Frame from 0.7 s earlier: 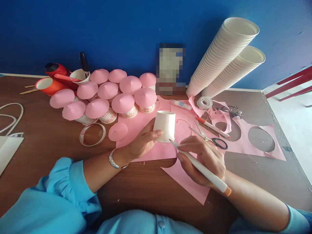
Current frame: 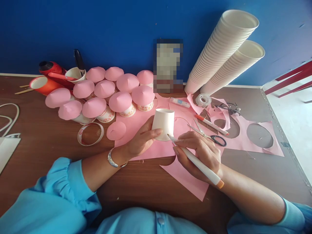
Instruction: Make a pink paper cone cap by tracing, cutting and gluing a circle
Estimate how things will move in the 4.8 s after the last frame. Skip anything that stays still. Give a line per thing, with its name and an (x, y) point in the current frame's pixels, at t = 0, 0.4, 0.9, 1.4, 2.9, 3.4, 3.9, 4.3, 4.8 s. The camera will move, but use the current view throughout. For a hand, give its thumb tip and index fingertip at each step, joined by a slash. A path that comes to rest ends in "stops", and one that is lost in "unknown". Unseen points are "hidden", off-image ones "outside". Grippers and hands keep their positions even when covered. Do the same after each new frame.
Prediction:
left hand: (163, 128)/(169, 126) (163, 129)/(168, 124) (164, 129)/(168, 125) (163, 129)/(168, 125) (160, 123)/(169, 122) stops

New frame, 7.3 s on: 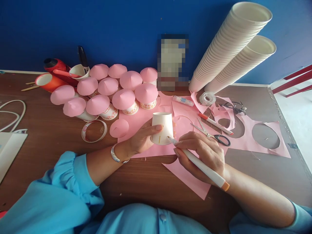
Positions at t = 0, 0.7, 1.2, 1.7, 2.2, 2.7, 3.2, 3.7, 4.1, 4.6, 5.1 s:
white marker with orange end: (198, 163) (197, 163) (197, 163) (199, 165) (208, 167) (203, 165) (201, 165) (199, 164) (199, 164) (199, 164) (197, 167)
right hand: (178, 144)/(177, 149) (176, 144)/(176, 149) (177, 145)/(176, 150) (179, 147)/(178, 155) (186, 147)/(184, 154) (182, 145)/(180, 152) (181, 145)/(178, 152) (179, 144)/(178, 151) (178, 145)/(178, 151) (178, 145)/(177, 152) (177, 148)/(176, 157)

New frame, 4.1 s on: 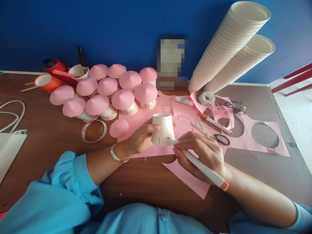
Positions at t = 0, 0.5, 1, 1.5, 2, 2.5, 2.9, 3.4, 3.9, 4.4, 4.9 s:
white marker with orange end: (198, 163) (198, 164) (197, 167) (202, 167) (200, 166) (199, 164) (198, 164) (197, 165) (201, 169) (202, 166) (200, 165)
left hand: (160, 124)/(175, 124) (160, 125)/(175, 124) (164, 128)/(174, 129) (163, 123)/(174, 120) (162, 123)/(172, 122) (160, 124)/(172, 126) (160, 124)/(172, 126) (159, 124)/(172, 124) (161, 128)/(169, 125) (160, 123)/(171, 117) (159, 124)/(173, 118)
right hand: (178, 145)/(177, 151) (177, 145)/(176, 152) (177, 148)/(176, 157) (180, 148)/(178, 155) (180, 145)/(178, 153) (179, 145)/(176, 151) (178, 144)/(176, 151) (177, 147)/(176, 155) (179, 150)/(178, 158) (182, 147)/(179, 154) (180, 145)/(177, 152)

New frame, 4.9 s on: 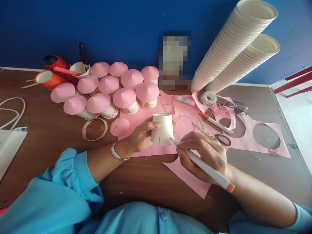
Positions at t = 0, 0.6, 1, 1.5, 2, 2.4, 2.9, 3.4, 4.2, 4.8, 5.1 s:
white marker with orange end: (202, 164) (201, 164) (201, 164) (200, 163) (199, 163) (198, 165) (202, 169) (202, 164) (203, 172) (199, 165) (198, 164)
right hand: (182, 145)/(179, 151) (181, 144)/(179, 151) (180, 145)/(179, 151) (180, 145)/(178, 151) (179, 144)/(177, 151) (179, 147)/(177, 156) (180, 150)/(179, 157) (182, 146)/(181, 153) (181, 152)/(179, 158) (179, 147)/(177, 152) (179, 146)/(176, 151)

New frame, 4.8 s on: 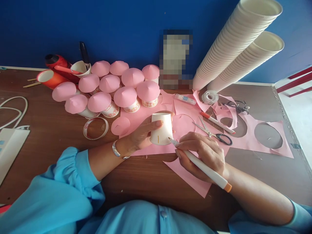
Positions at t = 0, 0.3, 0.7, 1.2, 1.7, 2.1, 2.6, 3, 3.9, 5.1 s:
left hand: (164, 120)/(172, 119) (164, 120)/(172, 121) (165, 121)/(172, 122) (164, 121)/(173, 121) (163, 122)/(174, 117) (161, 118)/(174, 114) (160, 120)/(174, 117) (160, 120)/(175, 117) (161, 121)/(173, 117) (163, 119)/(176, 113)

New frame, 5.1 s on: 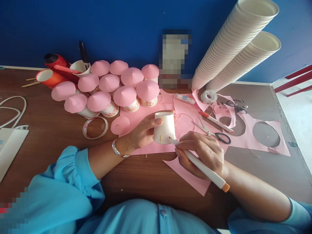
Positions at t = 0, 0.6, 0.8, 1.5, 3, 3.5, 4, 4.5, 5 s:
white paper cup: (164, 127) (164, 128) (165, 128) (164, 127) (164, 128) (163, 126) (170, 122) (166, 118) (168, 119)
white marker with orange end: (199, 164) (196, 162) (197, 164) (204, 168) (197, 165) (201, 133) (192, 127) (206, 153) (204, 151)
left hand: (162, 118)/(175, 112) (163, 119)/(175, 113) (163, 119)/(174, 113) (164, 118)/(175, 112) (170, 122)/(176, 116) (163, 113)/(171, 111) (176, 136)/(179, 118) (172, 135)/(174, 116) (175, 138)/(177, 118)
right hand: (179, 145)/(177, 151) (177, 144)/(175, 149) (177, 145)/(176, 151) (182, 147)/(180, 154) (178, 146)/(176, 151) (181, 136)/(185, 115) (171, 136)/(182, 111) (191, 143)/(188, 139) (191, 141)/(187, 141)

